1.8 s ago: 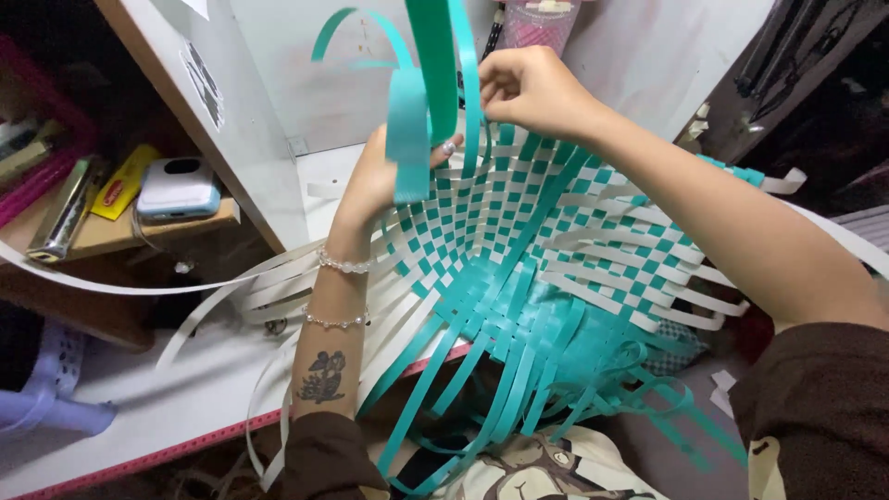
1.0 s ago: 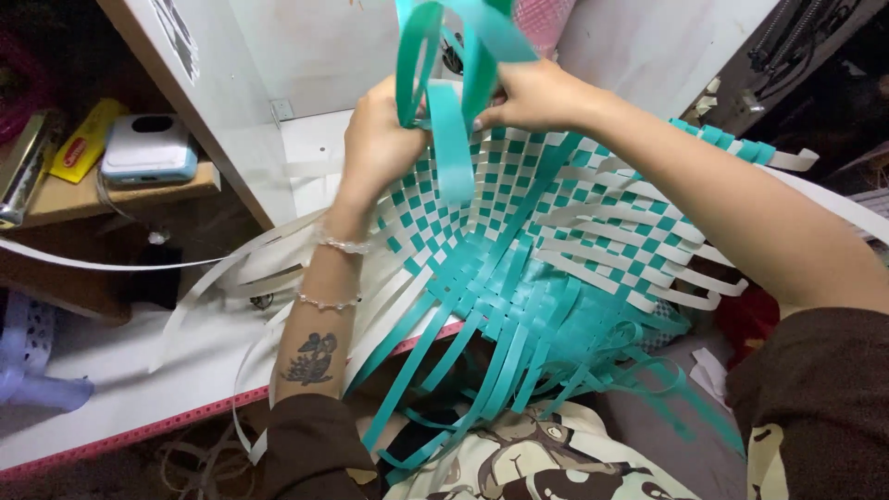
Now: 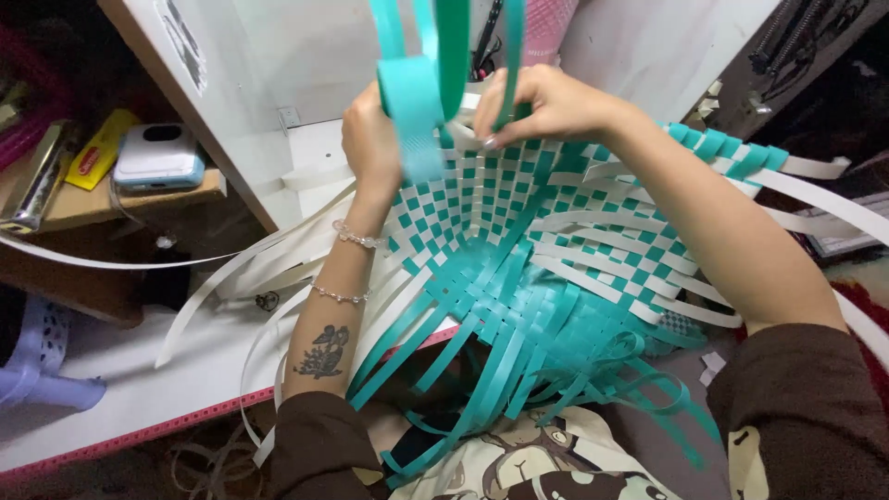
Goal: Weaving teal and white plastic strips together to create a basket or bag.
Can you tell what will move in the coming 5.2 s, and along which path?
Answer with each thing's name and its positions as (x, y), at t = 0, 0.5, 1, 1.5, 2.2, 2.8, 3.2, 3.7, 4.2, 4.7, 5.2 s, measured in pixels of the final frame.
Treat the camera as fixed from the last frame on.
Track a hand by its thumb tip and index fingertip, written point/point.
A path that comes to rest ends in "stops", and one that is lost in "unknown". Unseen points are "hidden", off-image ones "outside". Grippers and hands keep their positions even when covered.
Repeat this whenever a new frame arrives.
left hand: (410, 95)/(408, 117) (449, 121)/(417, 144) (442, 128)/(431, 108) (430, 104)/(425, 116) (430, 105)/(426, 112) (442, 114)/(426, 115) (418, 98)/(402, 104) (435, 120)/(422, 104) (441, 117)/(430, 108) (426, 131)/(413, 117) (416, 101)/(412, 92)
right hand: (490, 148)/(480, 141) (460, 112)/(460, 89) (451, 102)/(450, 98) (449, 113)/(464, 100) (450, 135)/(443, 117) (444, 112)/(440, 115) (444, 140)/(437, 149) (432, 110)/(435, 123) (433, 108)/(431, 101) (442, 95)/(440, 98) (436, 112)/(439, 101)

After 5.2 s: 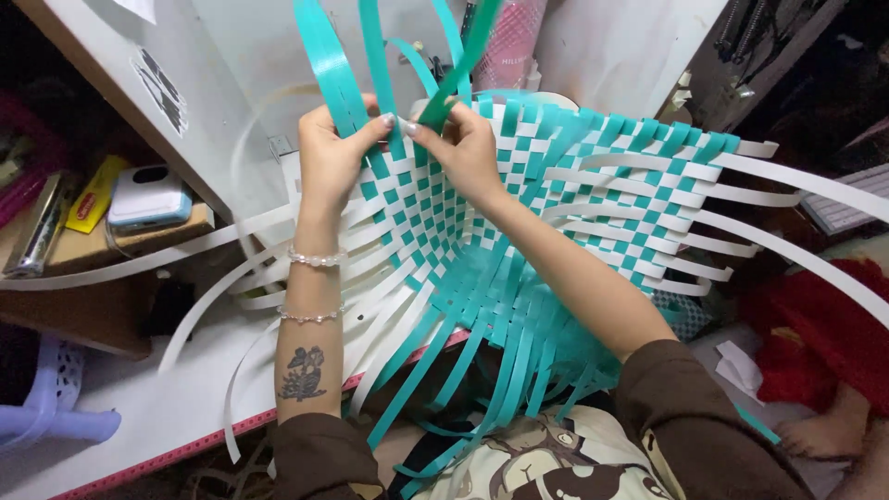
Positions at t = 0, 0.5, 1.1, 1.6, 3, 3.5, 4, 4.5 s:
left hand: (389, 118)/(385, 109) (392, 115)/(383, 120) (382, 122)/(378, 138) (382, 121)/(395, 120) (390, 139)/(383, 148) (335, 165)/(374, 163) (359, 151)/(351, 172) (392, 165)/(402, 115)
right hand: (410, 126)/(413, 115) (397, 134)/(404, 147) (418, 134)/(415, 134) (408, 125)/(405, 125) (415, 125)/(429, 119) (399, 140)/(413, 144) (413, 155)/(409, 154) (401, 139)/(408, 136)

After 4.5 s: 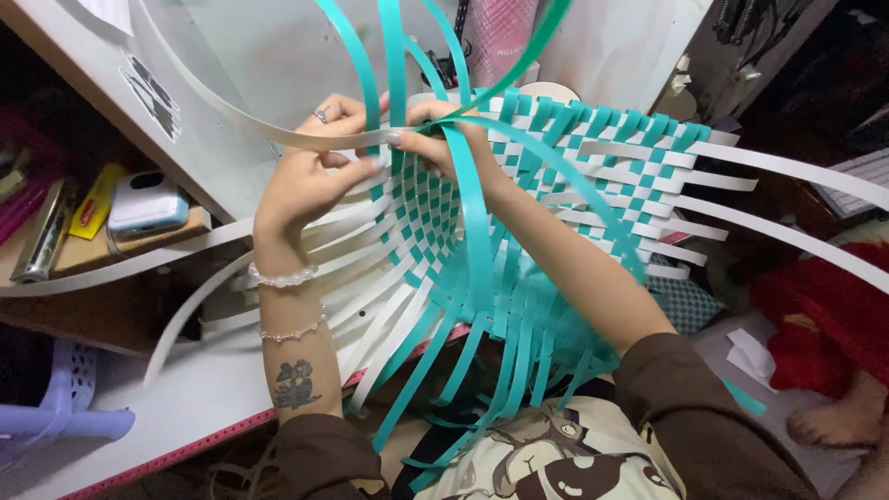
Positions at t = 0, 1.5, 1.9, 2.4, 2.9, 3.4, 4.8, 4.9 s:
left hand: (382, 161)/(389, 111) (260, 258)/(262, 242) (226, 442)/(210, 440) (360, 228)/(338, 195) (328, 239)/(320, 235) (323, 247)/(326, 245) (311, 262)/(312, 258) (309, 260)/(310, 255)
right hand: (390, 135)/(397, 131) (351, 179)/(375, 171) (358, 162)/(377, 163) (362, 152)/(381, 156) (358, 245)/(390, 239) (352, 236)/(387, 247) (381, 212)/(388, 216) (401, 185)/(404, 190)

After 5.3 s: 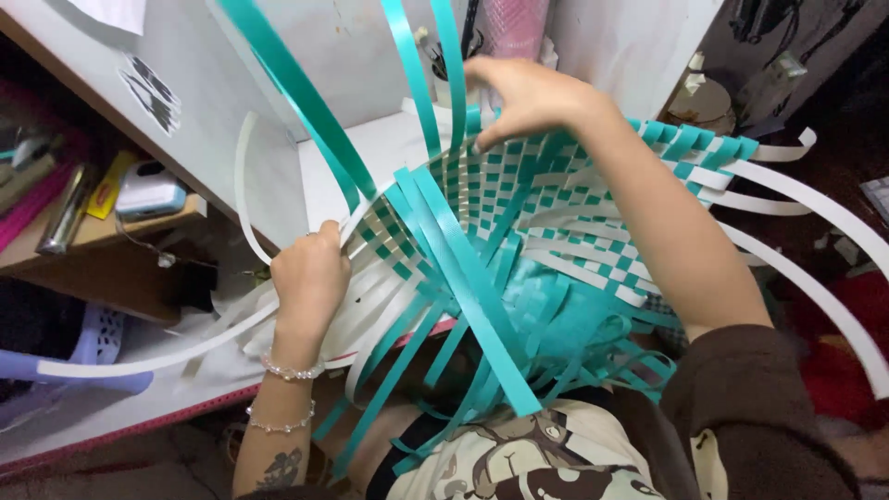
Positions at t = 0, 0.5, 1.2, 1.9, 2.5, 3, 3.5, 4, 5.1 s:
left hand: (318, 254)/(329, 252) (388, 214)/(354, 204) (411, 184)/(424, 113) (449, 114)/(425, 115) (439, 121)/(423, 130) (438, 117)/(417, 134) (441, 123)/(431, 126) (440, 123)/(432, 124) (431, 121)/(428, 125)
right hand: (474, 152)/(455, 82) (446, 136)/(446, 130) (447, 122)/(461, 121) (468, 122)/(459, 118) (464, 120)/(465, 121) (456, 108)/(471, 107) (459, 118)/(467, 117) (461, 107)/(458, 97) (449, 105)/(466, 89)

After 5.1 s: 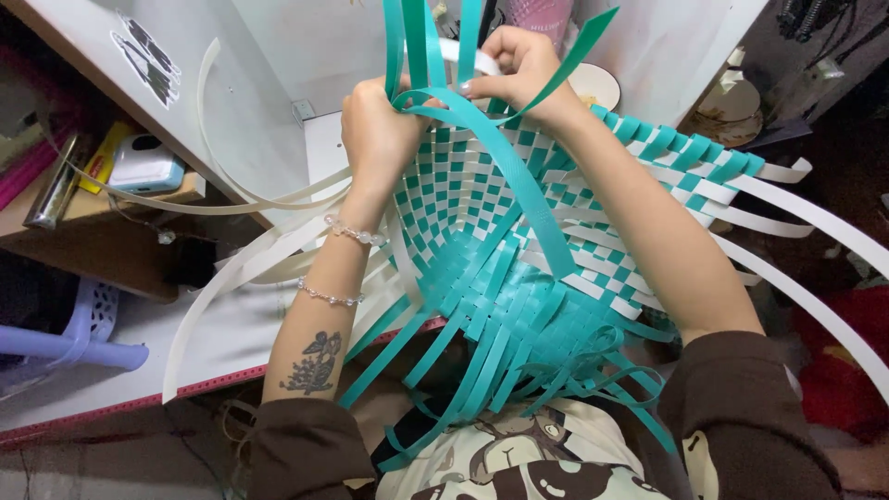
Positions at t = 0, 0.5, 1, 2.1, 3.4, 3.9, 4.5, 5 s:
teal and white woven basket: (524, 246) (519, 246) (514, 250) (511, 253) (509, 249) stops
left hand: (439, 102)/(435, 106) (428, 107)/(415, 109) (429, 92)/(433, 104) (422, 109)/(431, 108) (423, 107)/(420, 91) (407, 98)/(398, 88) (393, 96)/(346, 53) (359, 77)/(355, 91)
right hand: (460, 86)/(480, 69) (468, 94)/(464, 82) (443, 87)/(448, 89) (448, 94)/(433, 96) (424, 88)/(419, 81) (425, 74)/(430, 66) (406, 80)/(433, 91) (392, 78)/(393, 53)

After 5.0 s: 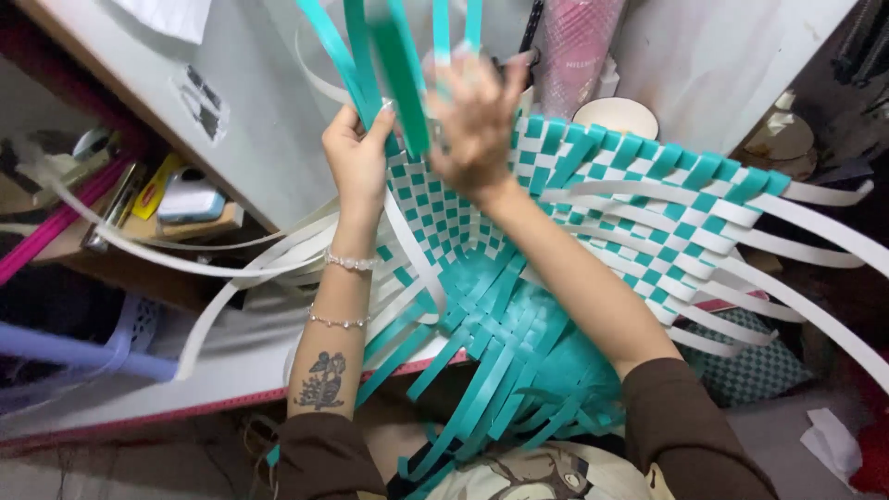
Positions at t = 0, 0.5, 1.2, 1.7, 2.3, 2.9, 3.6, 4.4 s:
teal and white woven basket: (525, 271) (531, 267) (492, 230) (491, 240) (495, 245) (499, 241) (497, 232) (496, 229)
left hand: (390, 106)/(386, 119) (387, 120)/(386, 124) (403, 123)/(403, 138) (393, 137)/(391, 134) (403, 137)/(397, 132) (407, 133)/(401, 138) (402, 127)/(384, 131) (389, 177)/(390, 116)
right hand: (421, 108)/(422, 86) (392, 120)/(388, 100) (437, 131)/(434, 127) (436, 120)/(440, 130) (425, 117)/(426, 108) (432, 105)/(438, 112) (398, 120)/(391, 104) (411, 100)/(413, 108)

